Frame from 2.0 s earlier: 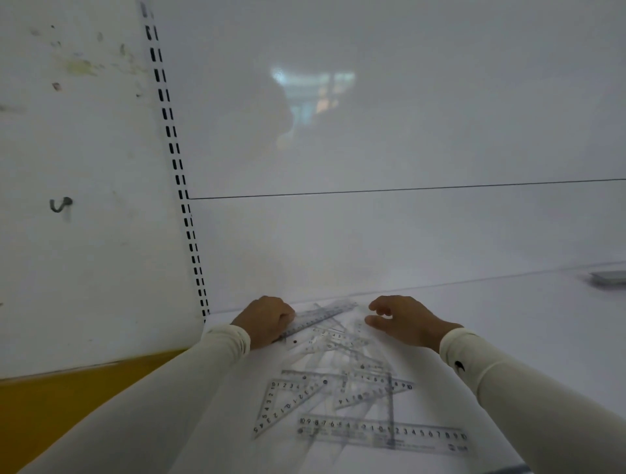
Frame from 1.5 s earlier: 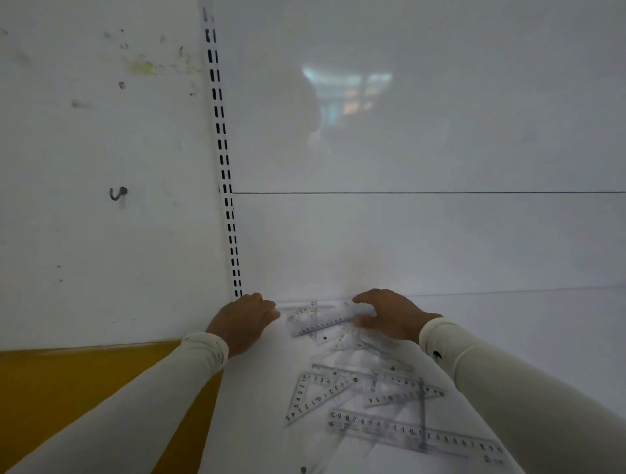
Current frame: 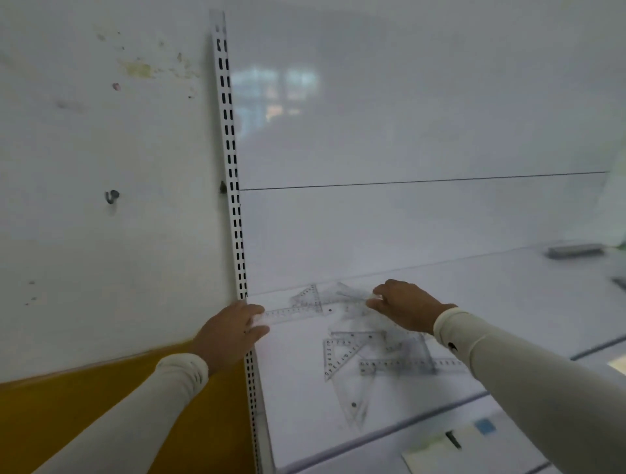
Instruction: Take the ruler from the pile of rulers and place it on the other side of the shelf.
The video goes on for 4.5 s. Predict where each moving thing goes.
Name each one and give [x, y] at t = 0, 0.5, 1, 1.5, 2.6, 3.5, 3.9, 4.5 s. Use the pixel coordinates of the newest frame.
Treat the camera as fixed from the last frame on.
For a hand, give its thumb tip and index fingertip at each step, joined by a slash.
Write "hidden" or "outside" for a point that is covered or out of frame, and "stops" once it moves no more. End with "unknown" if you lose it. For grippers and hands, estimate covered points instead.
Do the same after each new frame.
clear straight ruler: [358, 297] [537, 305] outside outside outside outside [595, 237] [574, 252]
clear stencil ruler: [286, 314] [461, 317] outside outside outside [594, 250] [593, 250] hidden
left hand: [268, 321]/[266, 306] [447, 319]/[439, 305] outside outside outside/[613, 236] [589, 252]/[570, 244] [572, 260]/[545, 255] [574, 270]/[550, 271]
right hand: [367, 300]/[379, 307] [548, 314]/[550, 302] outside outside outside outside/[622, 231] [606, 236]/[588, 233] [583, 253]/[567, 250]

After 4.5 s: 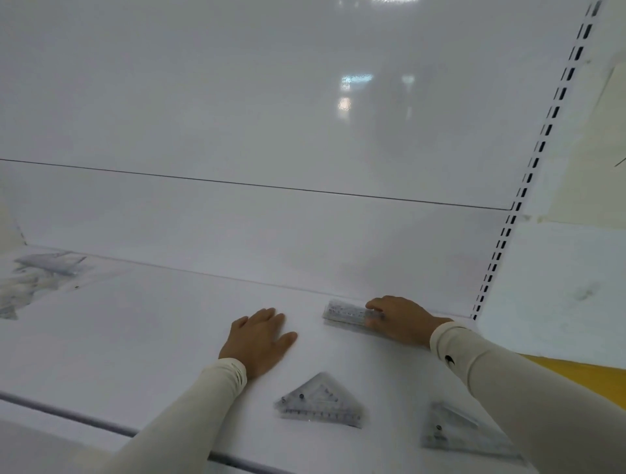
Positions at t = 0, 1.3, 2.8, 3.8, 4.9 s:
clear straight ruler: hidden outside outside [57, 264] outside
left hand: [292, 330]/[283, 322] outside outside [38, 263]/[54, 259] outside
right hand: [365, 319]/[368, 310] outside outside [56, 274]/[88, 272] [31, 270]/[62, 262]

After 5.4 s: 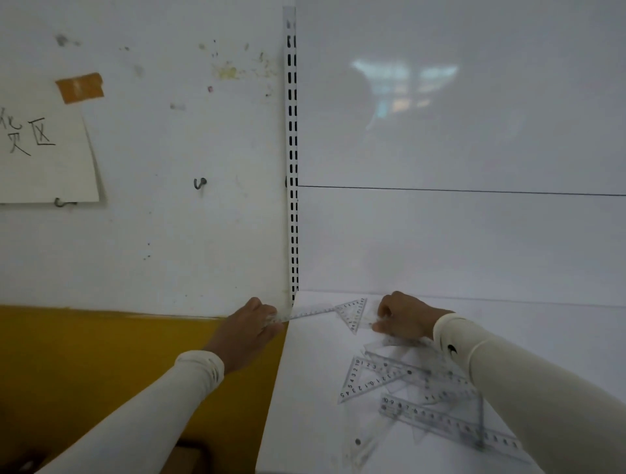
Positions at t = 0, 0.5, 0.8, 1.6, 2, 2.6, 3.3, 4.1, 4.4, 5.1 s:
clear straight ruler: [303, 314] [298, 327] [291, 324] [270, 336] [284, 327] [273, 332] [302, 329] outside outside outside
small clear ruler: hidden [373, 314] [378, 315] [357, 319] [364, 322] [344, 323] [355, 282] outside outside hidden
left hand: [280, 319]/[278, 311] [275, 334]/[272, 325] [265, 330]/[264, 326] [240, 339]/[244, 333] [256, 329]/[259, 323] [247, 334]/[250, 322] [271, 331]/[277, 320] outside outside outside
right hand: [371, 324]/[380, 315] [373, 316]/[372, 304] [369, 323]/[380, 311] [350, 326]/[358, 322] [360, 329]/[368, 327] [341, 332]/[352, 320] [354, 288]/[358, 271] outside unknown

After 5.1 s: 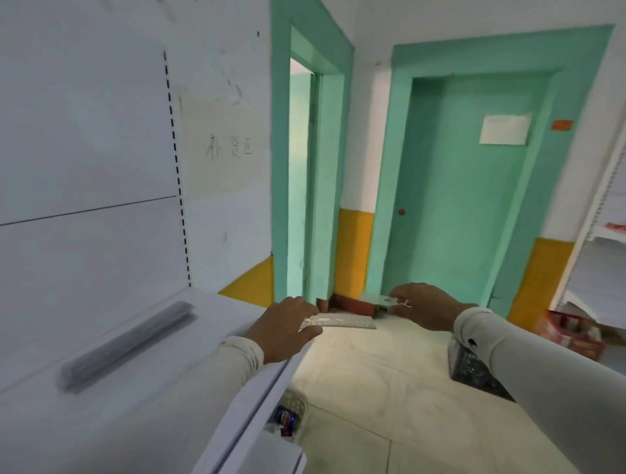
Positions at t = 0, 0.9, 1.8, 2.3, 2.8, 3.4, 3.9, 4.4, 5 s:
clear straight ruler: [338, 321] [154, 317] [151, 319] [126, 345] hidden hidden hidden hidden hidden
small clear ruler: [383, 300] [195, 280] [179, 280] [107, 334] [110, 348] hidden hidden hidden hidden
left hand: [321, 324]/[318, 309] [152, 317]/[124, 318] [126, 330]/[78, 338] [42, 435]/outside [43, 434]/outside [43, 473]/outside unknown
right hand: [388, 307]/[389, 298] [203, 279]/[192, 274] [184, 281]/[174, 276] [115, 335]/[98, 328] [116, 349]/[99, 340] [36, 393]/[7, 388] unknown

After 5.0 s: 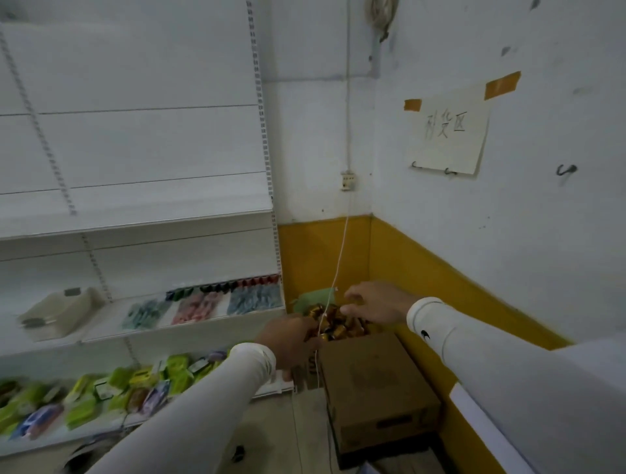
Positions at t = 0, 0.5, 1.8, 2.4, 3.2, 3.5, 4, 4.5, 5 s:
small clear triangle ruler with black numbers: hidden hidden outside [611, 357] [591, 351] [580, 339] outside hidden hidden
left hand: [323, 336]/[316, 331] [491, 306]/[497, 295] outside [603, 360]/[608, 352] [583, 352]/[603, 339] [572, 341]/[591, 327] outside unknown
right hand: [340, 307]/[344, 295] [526, 298]/[546, 298] outside outside outside outside outside unknown

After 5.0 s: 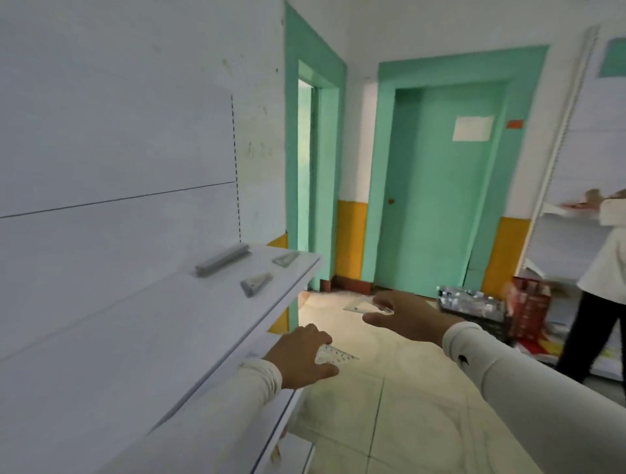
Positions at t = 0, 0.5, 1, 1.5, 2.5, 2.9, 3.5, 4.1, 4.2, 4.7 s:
small clear triangle ruler with black numbers: [334, 355] [383, 289] [357, 241] [305, 229] [280, 251] [275, 253] [270, 264] [272, 272] [272, 272] [282, 267]
clear triangle ruler with a black dot: [364, 307] [404, 271] [373, 226] [314, 221] [288, 256] [291, 255] [300, 249] [300, 249] [300, 249] hidden
left hand: [341, 366]/[333, 337] [386, 292]/[381, 279] [359, 241]/[354, 233] [308, 232]/[295, 227] [278, 258]/[260, 252] [273, 259]/[253, 254] [268, 270]/[247, 264] [270, 277]/[249, 273] [270, 278]/[248, 273] [277, 271]/[253, 271]
right hand: [362, 314]/[372, 309] [402, 272]/[412, 273] [374, 228]/[381, 229] [317, 222]/[317, 226] [289, 258]/[275, 256] [288, 257]/[273, 255] [304, 278]/[284, 272] [305, 280]/[284, 271] [306, 279]/[285, 271] [290, 261]/[273, 262]

